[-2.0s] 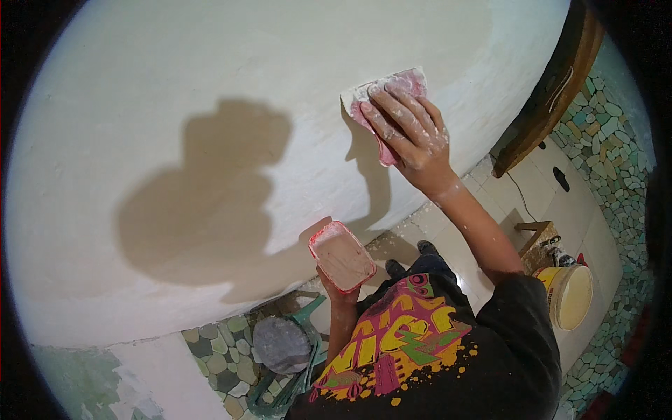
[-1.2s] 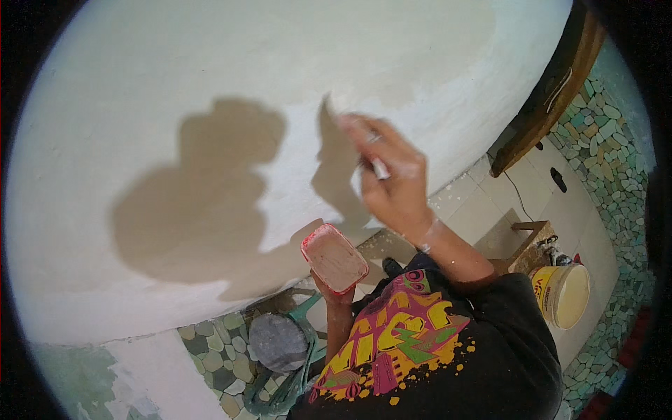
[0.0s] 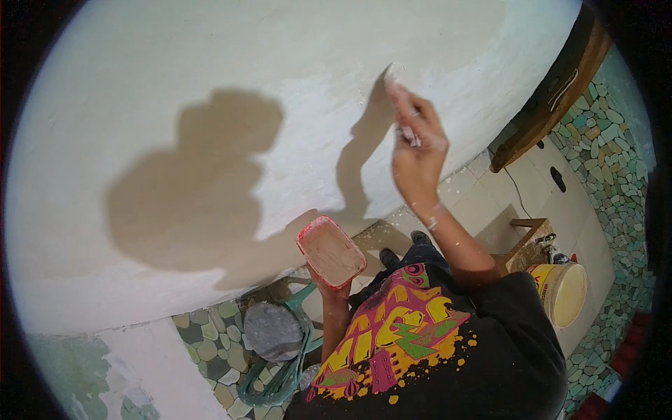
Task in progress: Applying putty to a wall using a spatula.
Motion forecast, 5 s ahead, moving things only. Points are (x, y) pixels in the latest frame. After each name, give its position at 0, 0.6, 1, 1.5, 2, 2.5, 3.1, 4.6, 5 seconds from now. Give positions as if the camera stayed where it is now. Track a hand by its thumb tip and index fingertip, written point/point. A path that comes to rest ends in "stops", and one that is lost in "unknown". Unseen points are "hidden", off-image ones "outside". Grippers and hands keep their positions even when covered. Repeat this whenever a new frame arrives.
red putty spatula: (400, 97) (459, 68) (395, 88) (393, 102) (389, 97) (411, 89) (442, 64) (433, 102) (455, 86)
red rectangular putty tub: (332, 252) (324, 256) (325, 247) (348, 236) (343, 241) (340, 243) (341, 239) (335, 236) (337, 235)
left hand: (305, 258)/(319, 237) (301, 263)/(314, 243) (301, 252)/(316, 232) (320, 236)/(338, 218) (316, 244)/(331, 224) (312, 246)/(329, 227) (315, 241)/(331, 223) (319, 239)/(327, 223) (326, 242)/(328, 223)
right hand: (399, 131)/(389, 91) (459, 87)/(460, 56) (402, 115)/(392, 77) (397, 129)/(389, 90) (381, 130)/(371, 102) (412, 120)/(405, 75) (443, 94)/(440, 58) (425, 122)/(415, 106) (456, 105)/(454, 74)

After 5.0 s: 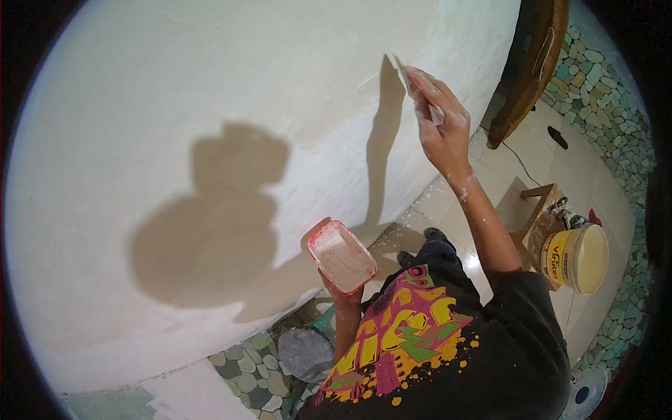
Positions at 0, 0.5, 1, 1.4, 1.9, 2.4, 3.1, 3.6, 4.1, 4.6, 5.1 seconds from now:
red putty spatula: (414, 86) (375, 123) (357, 140) (383, 100) (417, 73) (369, 140) (428, 94) (361, 147) (345, 129) (405, 70) (371, 73)
left hand: (333, 265)/(332, 246) (317, 274)/(331, 252) (319, 275)/(333, 253) (319, 270)/(333, 248) (318, 273)/(332, 251) (316, 269)/(330, 249) (319, 272)/(331, 252) (316, 266)/(332, 246) (319, 265)/(333, 243) (323, 264)/(336, 240) (324, 261)/(336, 234)
right hand: (421, 105)/(408, 75) (394, 140)/(371, 111) (376, 155)/(355, 128) (382, 120)/(366, 99) (421, 93)/(408, 60) (387, 154)/(362, 129) (425, 112)/(416, 84) (384, 163)/(359, 130) (372, 145)/(347, 113) (407, 88)/(395, 54) (386, 93)/(368, 61)

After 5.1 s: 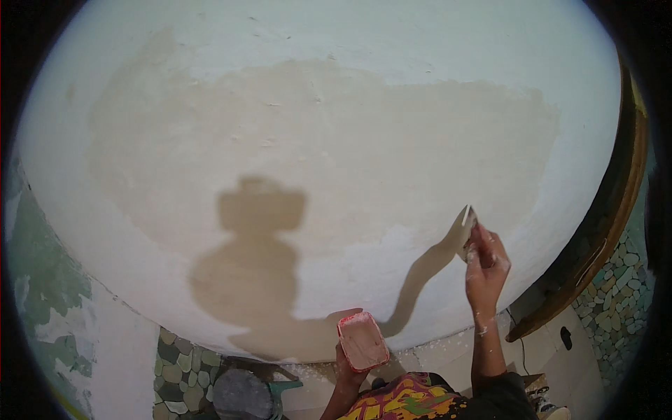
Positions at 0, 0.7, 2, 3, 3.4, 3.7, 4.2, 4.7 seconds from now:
red putty spatula: (470, 233) (485, 213) (393, 294) (417, 190) (388, 201) (380, 233) (387, 257) (391, 344)
left hand: (339, 338)/(360, 326) (337, 341)/(354, 331) (341, 333)/(366, 329) (348, 331)/(371, 327) (349, 334)/(372, 331) (349, 334)/(373, 333) (355, 334)/(379, 331) (339, 322)/(366, 313)
right hand: (471, 250)/(474, 225) (488, 226)/(492, 203) (393, 300)/(388, 284) (415, 205)/(413, 189) (382, 223)/(376, 203) (375, 257)/(366, 237) (389, 282)/(383, 260) (395, 347)/(397, 337)

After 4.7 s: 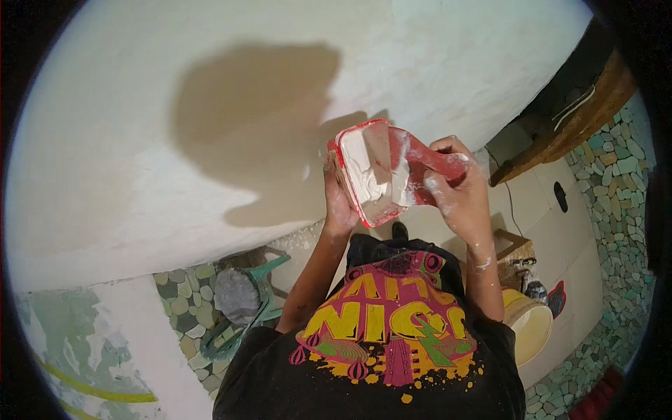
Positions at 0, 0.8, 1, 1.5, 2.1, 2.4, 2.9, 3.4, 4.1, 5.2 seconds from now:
red putty spatula: (418, 168) (397, 175) (407, 175) (432, 163) hidden hidden outside (503, 38) (559, 10) (466, 149)
red rectangular putty tub: (368, 171) (376, 177) (386, 180) (380, 171) (388, 174) (390, 177) (384, 177) (391, 179) (381, 178) (380, 170)
left hand: (322, 157)/(357, 139) (334, 163)/(365, 149) (345, 161)/(375, 152) (339, 158)/(376, 146) (350, 166)/(384, 151) (353, 170)/(383, 157) (350, 170)/(380, 158) (358, 167)/(386, 160) (349, 170)/(376, 160) (337, 157)/(373, 139)
right hand: (425, 172)/(426, 155) (400, 179)/(398, 161) (401, 179)/(399, 164) (444, 165)/(440, 150) unknown

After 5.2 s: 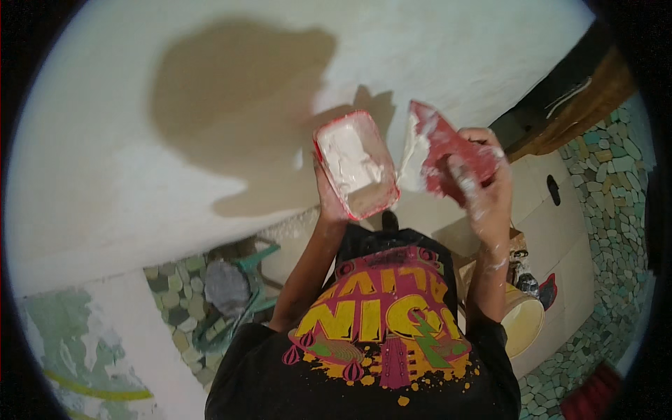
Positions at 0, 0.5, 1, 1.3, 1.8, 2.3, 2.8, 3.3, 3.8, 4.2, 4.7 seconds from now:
red putty spatula: (441, 153) (377, 163) (367, 165) (359, 166) (357, 168) (360, 190) (379, 192) (409, 157) hidden hidden hidden
red rectangular putty tub: (356, 165) (354, 170) (354, 173) (357, 175) (351, 173) (355, 191) (364, 189) (353, 190) (368, 171) (361, 183) (364, 182)
left hand: (312, 153)/(350, 132) (299, 158)/(337, 131) (295, 161)/(337, 134) (296, 164)/(338, 139) (294, 165)/(331, 144) (315, 183)/(336, 165) (311, 174)/(349, 156) (320, 181)/(350, 163) (333, 161)/(365, 148) (328, 168)/(360, 156) (331, 163)/(367, 153)
right hand: (455, 148)/(450, 133) (387, 171)/(385, 144) (385, 181)/(376, 149) (383, 184)/(365, 152) (384, 188)/(369, 157) (385, 205)/(369, 172) (393, 195)/(390, 165) (423, 159)/(412, 138) unknown

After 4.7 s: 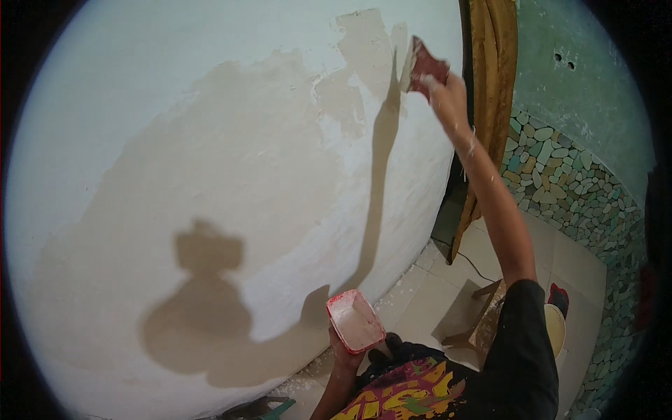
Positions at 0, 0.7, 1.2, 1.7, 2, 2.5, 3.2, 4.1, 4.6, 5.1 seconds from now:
red putty spatula: (422, 68) (293, 107) (411, 83) (385, 111) (375, 110) (394, 165) (358, 146) (408, 129) (332, 184) (347, 205)
red rectangular putty tub: (356, 321) (337, 329) (344, 326) (355, 314) (352, 317) (360, 310) (353, 308) (354, 311) (343, 324) (348, 329)
left hand: (332, 318)/(352, 304) (314, 333)/(330, 317) (321, 330)/(337, 315) (332, 319)/(346, 304) (331, 321)/(345, 306) (338, 311)/(351, 297) (331, 312)/(344, 298) (330, 312)/(345, 298) (321, 328)/(334, 312) (324, 332)/(338, 317)
right hand: (425, 75)/(420, 69) (309, 140)/(306, 119) (409, 89)/(409, 79) (385, 126)/(379, 100) (382, 125)/(372, 107) (398, 178)/(393, 160) (379, 162)/(360, 133) (406, 147)/(402, 123) (338, 201)/(325, 171) (354, 220)/(340, 200)

